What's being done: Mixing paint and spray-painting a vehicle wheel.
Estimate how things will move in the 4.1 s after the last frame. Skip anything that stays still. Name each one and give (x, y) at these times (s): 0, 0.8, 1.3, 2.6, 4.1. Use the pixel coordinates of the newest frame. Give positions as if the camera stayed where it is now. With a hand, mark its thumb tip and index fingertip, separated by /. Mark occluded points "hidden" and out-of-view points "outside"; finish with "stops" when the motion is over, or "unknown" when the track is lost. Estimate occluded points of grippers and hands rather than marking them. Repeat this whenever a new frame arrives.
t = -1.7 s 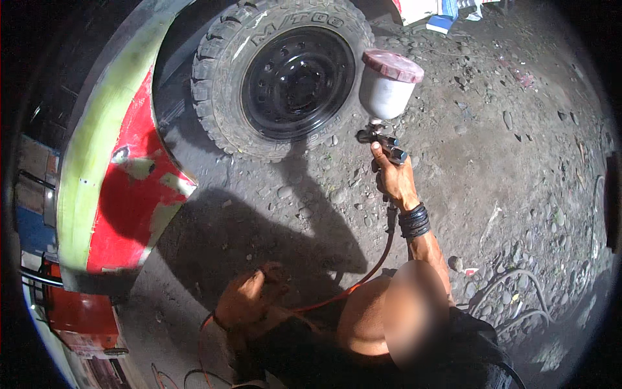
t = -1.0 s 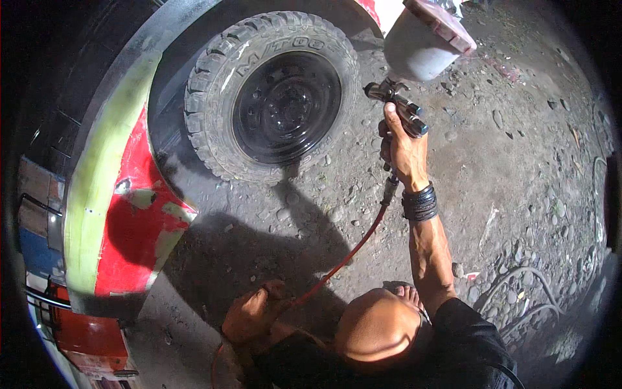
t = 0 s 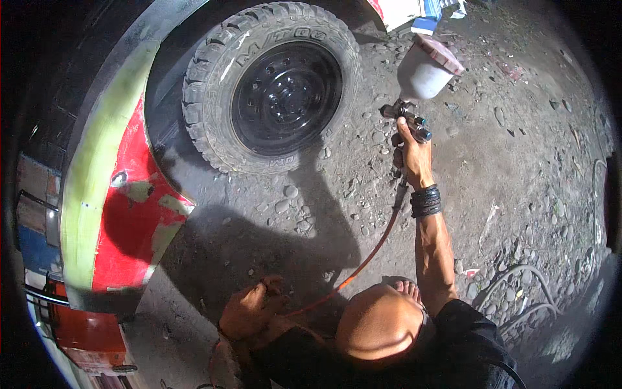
paint spray gun with white cup and pink lid: (414, 99) (385, 46) (326, 70) (229, 100) (230, 192)
right hand: (399, 118)/(397, 129) (375, 71)/(374, 92) (323, 112)/(329, 95) (257, 143)/(259, 108) (280, 225)/(262, 178)

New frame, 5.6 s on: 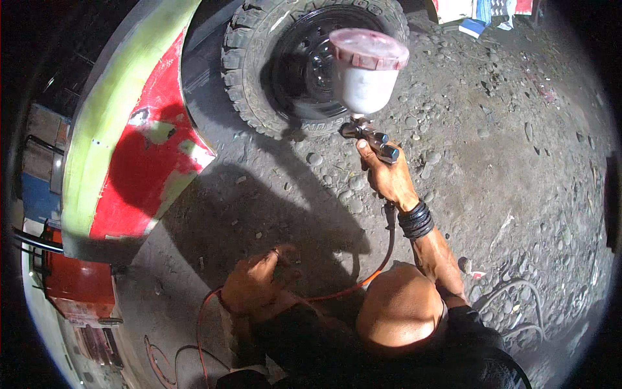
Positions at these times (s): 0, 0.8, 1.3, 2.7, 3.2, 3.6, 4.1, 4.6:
paint spray gun with white cup and pink lid: (363, 109) (395, 137) (385, 130) (399, 46) (391, 64) (441, 57) (434, 58) (421, 57)
right hand: (358, 144)/(360, 148) (395, 144)/(388, 155) (376, 155)/(377, 157) (376, 92)/(385, 74) (376, 105)/(377, 105) (420, 88)/(417, 103) (417, 86)/(410, 89) (413, 90)/(404, 93)

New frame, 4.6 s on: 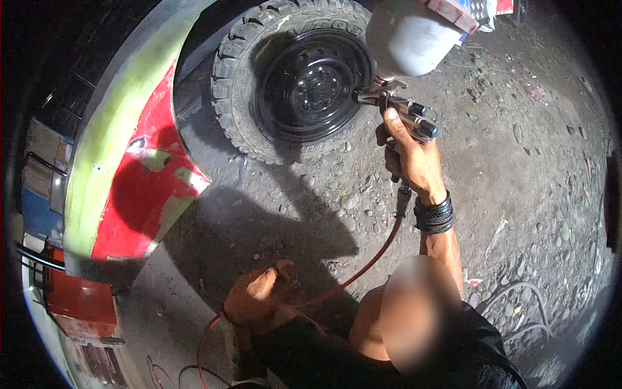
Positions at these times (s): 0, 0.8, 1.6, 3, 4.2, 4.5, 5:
paint spray gun with white cup and pink lid: (396, 76) (417, 127) (469, 75) (430, 139) (392, 158) (413, 151) (383, 124)
left hand: (287, 287)/(285, 272) (292, 291)/(283, 269) (297, 294)/(292, 277) (294, 289)/(288, 270) (294, 297)/(286, 271) (294, 298)/(286, 273) (295, 291)/(287, 266)
right hand: (389, 110)/(383, 112) (407, 152)/(402, 152) (453, 104)/(445, 120) (421, 167)/(417, 182) (390, 188)/(387, 201) (402, 179)/(401, 194) (369, 161)/(367, 177)

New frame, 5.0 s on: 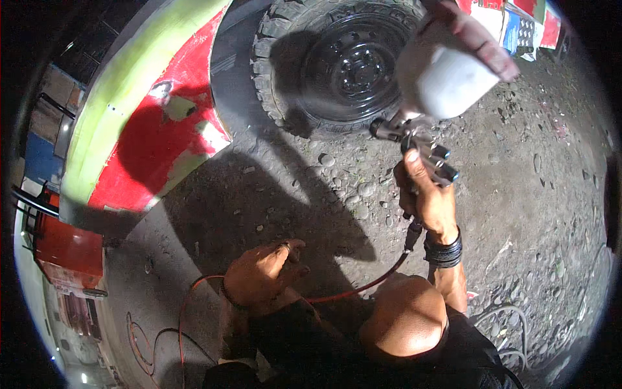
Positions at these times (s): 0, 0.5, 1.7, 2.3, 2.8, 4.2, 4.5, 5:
paint spray gun with white cup and pink lid: (426, 117) (412, 144) (460, 173) (406, 163) (385, 126) (374, 155) (404, 146) (407, 150)
left hand: (299, 272)/(294, 244) (298, 276)/(292, 249) (271, 124)/(270, 119) (278, 217)/(286, 208) (305, 277)/(302, 245) (303, 275)/(294, 244) (300, 276)/(291, 244) (308, 270)/(298, 243)
right hand: (407, 149)/(398, 166) (402, 174)/(403, 188) (445, 201)/(440, 201) (395, 194)/(398, 186) (367, 167)/(369, 150) (371, 188)/(376, 172) (395, 179)/(396, 174) (400, 177)/(397, 184)

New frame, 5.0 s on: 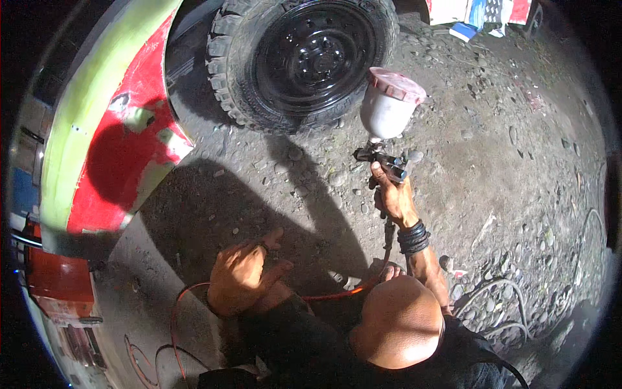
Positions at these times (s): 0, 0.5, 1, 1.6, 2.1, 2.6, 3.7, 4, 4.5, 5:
paint spray gun with white cup and pink lid: (381, 134) (426, 121) (454, 96) (453, 101) (477, 63) (485, 37) (491, 53) (488, 24) (461, 26) (434, 44)
left hand: (288, 267)/(275, 240) (282, 266)/(268, 246) (284, 268)/(266, 250) (284, 266)/(270, 243) (282, 265)/(273, 240) (282, 263)/(274, 238) (281, 264)/(272, 240) (281, 266)/(271, 240) (285, 263)/(274, 236) (288, 264)/(277, 234)
right hand: (375, 162)/(374, 170) (407, 146)/(405, 155) (438, 120)/(432, 127) (435, 123)/(432, 131) (455, 86)/(449, 93) (469, 60)/(462, 71) (470, 74)/(463, 75) (463, 51)/(454, 60) (442, 66)/(432, 71) (421, 91)/(411, 97)

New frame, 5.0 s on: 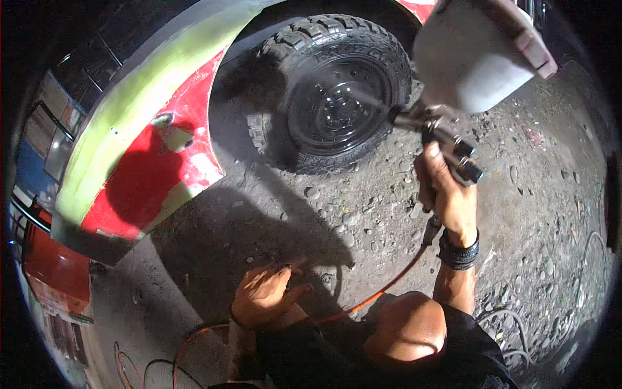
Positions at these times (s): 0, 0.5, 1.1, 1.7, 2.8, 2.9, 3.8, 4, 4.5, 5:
paint spray gun with white cup and pink lid: (443, 109) (466, 118) (419, 126) (363, 134) (323, 164) (316, 174) (318, 171) (349, 130) (483, 81) (469, 73)
left hand: (310, 287)/(303, 260) (307, 287)/(302, 262) (309, 289)/(300, 264) (305, 288)/(295, 266) (302, 294)/(294, 271) (301, 294)/(293, 271) (303, 295)/(293, 272) (303, 290)/(293, 271) (307, 287)/(295, 267) (308, 286)/(297, 262)
right hand: (431, 147)/(424, 151) (443, 150)/(433, 155) (408, 169)/(401, 166) (366, 178)/(362, 166) (330, 203)/(336, 178) (329, 210)/(335, 187) (329, 207)/(337, 184) (339, 171)/(348, 146) (457, 109)/(448, 122) (451, 102)/(441, 101)

